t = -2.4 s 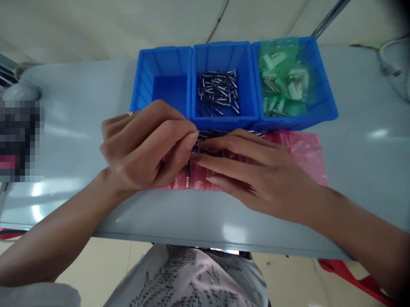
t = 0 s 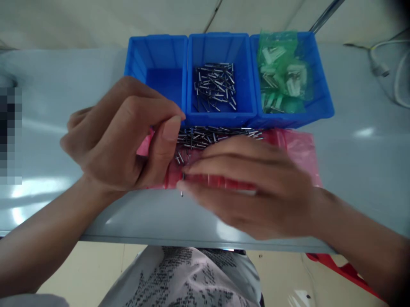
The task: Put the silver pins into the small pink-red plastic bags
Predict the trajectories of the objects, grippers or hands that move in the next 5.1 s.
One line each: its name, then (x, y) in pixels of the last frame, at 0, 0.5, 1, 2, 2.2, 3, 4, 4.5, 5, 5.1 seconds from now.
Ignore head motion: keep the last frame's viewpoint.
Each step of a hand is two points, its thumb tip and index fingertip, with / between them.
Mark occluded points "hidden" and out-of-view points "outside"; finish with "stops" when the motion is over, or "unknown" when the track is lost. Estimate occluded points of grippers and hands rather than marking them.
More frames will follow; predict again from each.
silver pin: (183, 185) (189, 190) (196, 195) (250, 85) hidden hidden hidden hidden hidden hidden
silver pin: hidden hidden hidden hidden hidden (212, 134) (224, 93) hidden hidden hidden
left hand: (173, 125)/(176, 121) (167, 122)/(178, 122) (170, 128)/(180, 125) (179, 138)/(177, 141) (173, 124)/(171, 138) (203, 150)/(197, 126) (169, 129)/(178, 128) (173, 114)/(178, 123) (189, 128)/(196, 117) (198, 144)/(200, 122)
right hand: (205, 191)/(188, 186) (192, 223)/(187, 209) (215, 202)/(199, 220) (263, 114)/(270, 72) unknown

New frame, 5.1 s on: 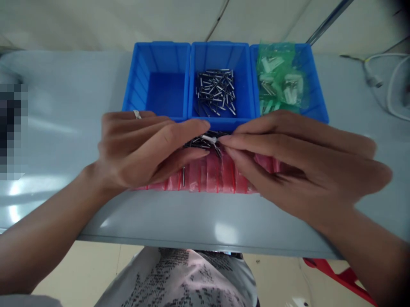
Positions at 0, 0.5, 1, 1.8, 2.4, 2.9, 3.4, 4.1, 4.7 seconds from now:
silver pin: (213, 140) (209, 146) (219, 123) hidden hidden hidden hidden hidden hidden
left hand: (197, 147)/(200, 127) (200, 154)/(188, 145) (176, 146)/(180, 146) (176, 140)/(173, 149) (175, 129)/(183, 128) (179, 129)/(203, 114) (198, 112)/(206, 94) (204, 140)/(214, 126) (197, 134)/(197, 131)
right hand: (234, 149)/(221, 153) (231, 144)/(228, 138) (239, 134)/(243, 110) (221, 159)/(214, 152) (223, 160)/(208, 159) (255, 122)/(246, 120) (222, 161)/(208, 156) (232, 146)/(219, 142) (238, 140)/(244, 127)

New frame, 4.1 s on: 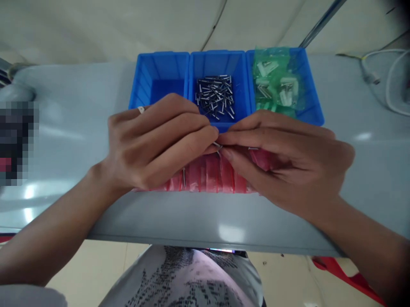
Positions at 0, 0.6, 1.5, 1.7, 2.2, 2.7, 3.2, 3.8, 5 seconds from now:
silver pin: hidden hidden hidden hidden hidden (214, 142) (229, 145) (224, 142) hidden
left hand: (203, 143)/(211, 130) (196, 138)/(195, 135) (180, 132)/(183, 127) (179, 137)/(185, 127) (183, 139)/(185, 138) (190, 148)/(187, 148) (186, 151)/(193, 153) unknown
right hand: (228, 148)/(216, 145) (233, 143)/(237, 131) (222, 160)/(211, 154) (218, 163)/(211, 153) (221, 155)/(208, 154) (227, 156)/(212, 153) (235, 150)/(230, 131) (235, 143)/(240, 126) (231, 146)/(222, 150)

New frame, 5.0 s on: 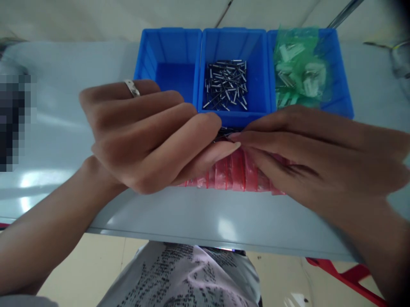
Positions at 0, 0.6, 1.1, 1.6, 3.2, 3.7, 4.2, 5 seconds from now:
silver pin: (227, 136) (253, 127) (242, 134) hidden hidden hidden hidden hidden
left hand: (196, 152)/(195, 140) (193, 138)/(219, 121) (183, 136)/(220, 114) (172, 126)/(181, 129) (205, 131)/(199, 121) (199, 107)/(188, 120) (195, 117)/(188, 124) (202, 152)/(225, 140)
right hand: (247, 139)/(237, 143) (262, 122)/(277, 112) (259, 131)/(279, 111) unknown

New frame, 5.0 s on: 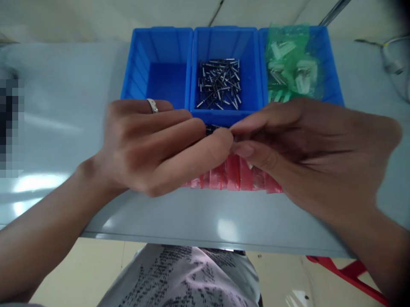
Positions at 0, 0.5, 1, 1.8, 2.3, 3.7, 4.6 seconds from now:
silver pin: (233, 140) (239, 132) (236, 131) hidden hidden hidden hidden
left hand: (196, 152)/(219, 140) (197, 135)/(197, 131) (203, 141)/(191, 134) (163, 100)/(148, 118) (172, 118)/(176, 112) (195, 130)/(207, 89) (204, 134)/(207, 134)
right hand: (233, 144)/(236, 135) (251, 130)/(265, 113) (254, 128)/(267, 115) (245, 145)/(223, 134) (250, 139)/(244, 107) (252, 124)/(264, 98) (255, 127)/(266, 98)

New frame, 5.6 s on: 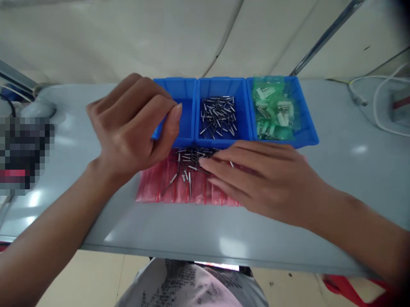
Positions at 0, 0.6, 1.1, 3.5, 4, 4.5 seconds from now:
left hand: (171, 117)/(173, 119) (162, 149)/(171, 142) (193, 172)/(200, 158) (184, 266)/(194, 255) (172, 276)/(209, 266) (156, 128)/(173, 90)
right hand: (219, 174)/(205, 168) (218, 166)/(202, 161) (230, 164)/(221, 166) (221, 168)/(213, 169) stops

